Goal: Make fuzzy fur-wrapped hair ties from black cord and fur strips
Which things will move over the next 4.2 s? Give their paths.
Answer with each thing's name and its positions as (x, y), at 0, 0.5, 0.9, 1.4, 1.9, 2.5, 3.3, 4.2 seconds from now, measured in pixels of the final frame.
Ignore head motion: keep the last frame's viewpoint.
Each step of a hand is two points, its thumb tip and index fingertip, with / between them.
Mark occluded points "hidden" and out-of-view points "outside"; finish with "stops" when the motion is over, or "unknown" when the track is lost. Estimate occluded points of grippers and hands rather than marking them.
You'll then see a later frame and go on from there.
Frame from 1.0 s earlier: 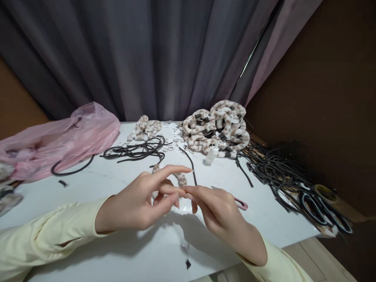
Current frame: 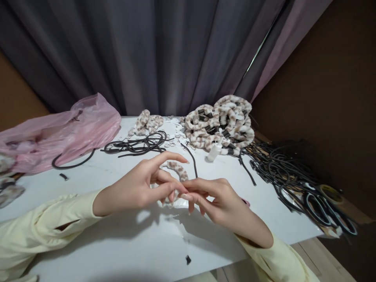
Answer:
spotted fur ring: (175, 179) (176, 181) (176, 180) (176, 180) (173, 182) (171, 184) (171, 185) (140, 173)
pink thread snips: (244, 201) (244, 201) (244, 201) (244, 201) (244, 201) (244, 201) (228, 195) hidden
left hand: (181, 184)/(187, 164) (183, 189)/(189, 167) (182, 186)/(187, 166) (181, 190)/(187, 169) (177, 176)/(187, 169) (173, 173)/(181, 165) (186, 165)/(185, 162) (154, 185)/(162, 182)
right hand: (188, 193)/(177, 196) (202, 199)/(185, 208) (200, 197)/(181, 203) (197, 197)/(180, 202) (196, 187)/(188, 195) (197, 180)/(182, 177) (233, 200)/(223, 193) (210, 164)/(199, 160)

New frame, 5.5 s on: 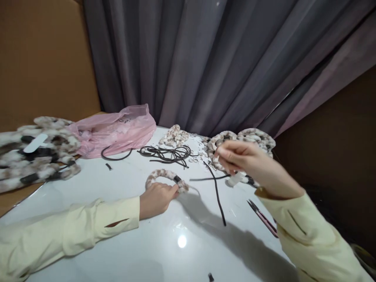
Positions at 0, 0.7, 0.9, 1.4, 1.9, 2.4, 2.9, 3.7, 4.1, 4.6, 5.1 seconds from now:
spotted fur ring: (164, 182) (170, 198) (168, 198) (169, 187) (171, 196) (171, 197) (171, 188) (170, 190) (179, 188) (171, 186) (177, 192)
short black cord: (210, 179) (206, 221) (203, 219) (207, 226) (209, 224) (209, 222) (209, 222) (193, 191) (193, 180) (203, 180) (196, 178)
left hand: (176, 193)/(175, 193) (190, 193)/(185, 196) (189, 193)/(183, 195) (190, 198)/(183, 197) (188, 188)/(182, 195) (191, 189)/(182, 193) (189, 198)/(182, 194) (181, 206)/(189, 203) (190, 188)/(185, 190) (177, 184)/(181, 178) (186, 186)/(185, 186)
right hand: (219, 150)/(221, 161) (194, 195)/(188, 197) (194, 193)/(187, 198) (191, 194)/(185, 197) (195, 193)/(187, 195) (198, 194)/(188, 199) (199, 195)/(187, 198) (193, 191)/(187, 192) (201, 196)/(189, 189) (187, 195)/(182, 179) (183, 192)/(179, 197)

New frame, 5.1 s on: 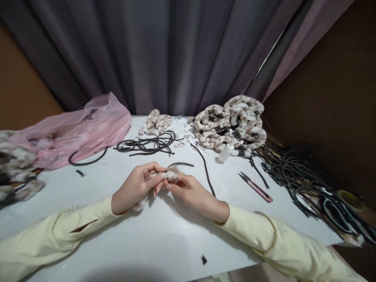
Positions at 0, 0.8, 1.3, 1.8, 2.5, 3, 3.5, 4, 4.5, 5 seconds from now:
spotted fur ring: (157, 185) (155, 179) (155, 181) (156, 183) (160, 185) (170, 182) (176, 179) (181, 178) (175, 169) (192, 157)
short black cord: (178, 164) (165, 205) (174, 188) (183, 194) (157, 184) (163, 172) (166, 173) (169, 171) (178, 164) (188, 157)
left hand: (166, 176)/(167, 176) (163, 190)/(171, 185) (167, 201)/(174, 202) (171, 208)/(176, 207) (166, 212)/(176, 209) (171, 201)/(175, 197) (169, 196)/(172, 195) (167, 190)/(163, 203) (181, 155)/(172, 158) (189, 149)/(185, 155)
right hand: (165, 183)/(162, 188) (168, 189)/(173, 204) (191, 191)/(182, 197) (179, 186)/(172, 187) (175, 216)/(172, 203) (180, 191)/(172, 196) (175, 192)/(172, 193) (173, 191)/(171, 186) (185, 171)/(177, 164) (189, 161)/(194, 172)

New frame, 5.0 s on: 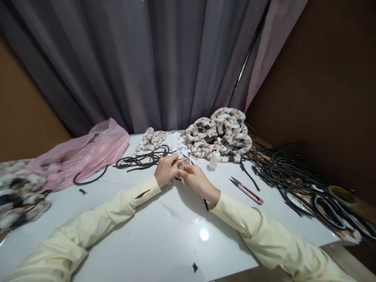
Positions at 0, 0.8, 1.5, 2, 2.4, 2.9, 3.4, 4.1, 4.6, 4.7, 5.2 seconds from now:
spotted fur ring: (182, 167) (182, 175) (178, 170) (174, 178) (178, 171) (178, 174) (180, 186) (175, 175) (175, 173) (177, 174) (179, 175)
short black cord: (177, 167) (187, 172) (178, 164) (175, 168) (176, 169) (178, 166) (177, 164) (175, 160) (177, 168) (177, 170) (180, 168)
left hand: (179, 160)/(175, 166) (182, 169)/(175, 178) (178, 160)/(174, 167) (177, 159)/(172, 167) (177, 163)/(175, 168) (177, 162)/(175, 167) (185, 171)/(182, 177) (175, 157)/(170, 160) (178, 160)/(176, 162) (179, 161)/(177, 163) (179, 164)/(177, 169)
right hand: (178, 170)/(183, 180) (189, 166)/(183, 172) (189, 165)/(179, 164) (173, 173)/(172, 177) (175, 172)/(180, 184) (190, 170)/(181, 166) (191, 167)/(183, 170) (177, 174)/(172, 168) (174, 172)/(179, 184) (175, 174)/(179, 186) (189, 169)/(183, 170)

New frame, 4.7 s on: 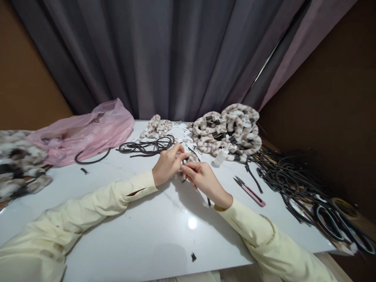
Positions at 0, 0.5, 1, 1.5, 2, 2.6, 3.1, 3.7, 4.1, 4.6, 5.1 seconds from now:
spotted fur ring: (184, 166) (186, 167) (183, 181) (185, 173) (184, 161) (185, 163) (187, 162) (184, 160) (187, 162) (181, 168) (181, 156)
short black cord: (184, 162) (187, 161) (186, 159) (185, 156) (185, 151) (187, 155) (184, 176) (184, 163) (190, 162) (190, 160) (182, 145)
left hand: (187, 153)/(184, 155) (187, 156)/(184, 162) (193, 160)/(189, 166) (185, 151)/(181, 155) (184, 152)/(182, 151) (188, 149)/(183, 157) (189, 154)/(186, 159) (186, 157)/(183, 161) (192, 156)/(187, 162) (192, 156)/(186, 160) (181, 147)/(177, 148)
right hand: (182, 166)/(186, 179) (196, 163)/(189, 163) (199, 160)/(187, 159) (200, 162)/(189, 160) (184, 161)/(185, 162) (184, 158)/(186, 162) (185, 163)/(186, 174) (185, 167)/(185, 175) (197, 158)/(193, 164) (200, 154)/(188, 148) (188, 166)/(181, 148)

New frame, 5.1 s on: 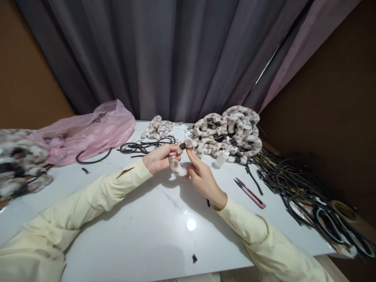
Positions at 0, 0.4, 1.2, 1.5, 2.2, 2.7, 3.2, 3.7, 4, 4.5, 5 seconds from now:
spotted fur ring: (182, 157) (184, 164) (186, 161) (186, 161) (189, 166) (194, 177) (182, 175) (183, 171) (178, 167) (172, 176) (167, 169)
short black cord: (183, 146) (188, 154) hidden hidden (192, 163) (197, 175) (198, 185) (193, 178) (186, 177) (184, 176) (183, 178)
left hand: (182, 148)/(178, 148) (188, 148)/(183, 155) (189, 155)/(187, 160) (189, 154)/(186, 160) (188, 163)/(187, 163) (192, 172)/(192, 172) (196, 192)/(191, 198) (189, 190)/(189, 191) (186, 170)/(185, 182) (185, 178)/(184, 185) (179, 180)/(181, 181)
right hand: (188, 167)/(182, 149) (185, 159)/(183, 161) (191, 165)/(185, 166) (192, 162)/(189, 161) (194, 158)/(195, 164) (192, 169)/(195, 175) (197, 183)/(197, 186) (192, 184)/(189, 183) (191, 179)/(180, 177) (188, 179)/(182, 173) (186, 181)/(181, 175)

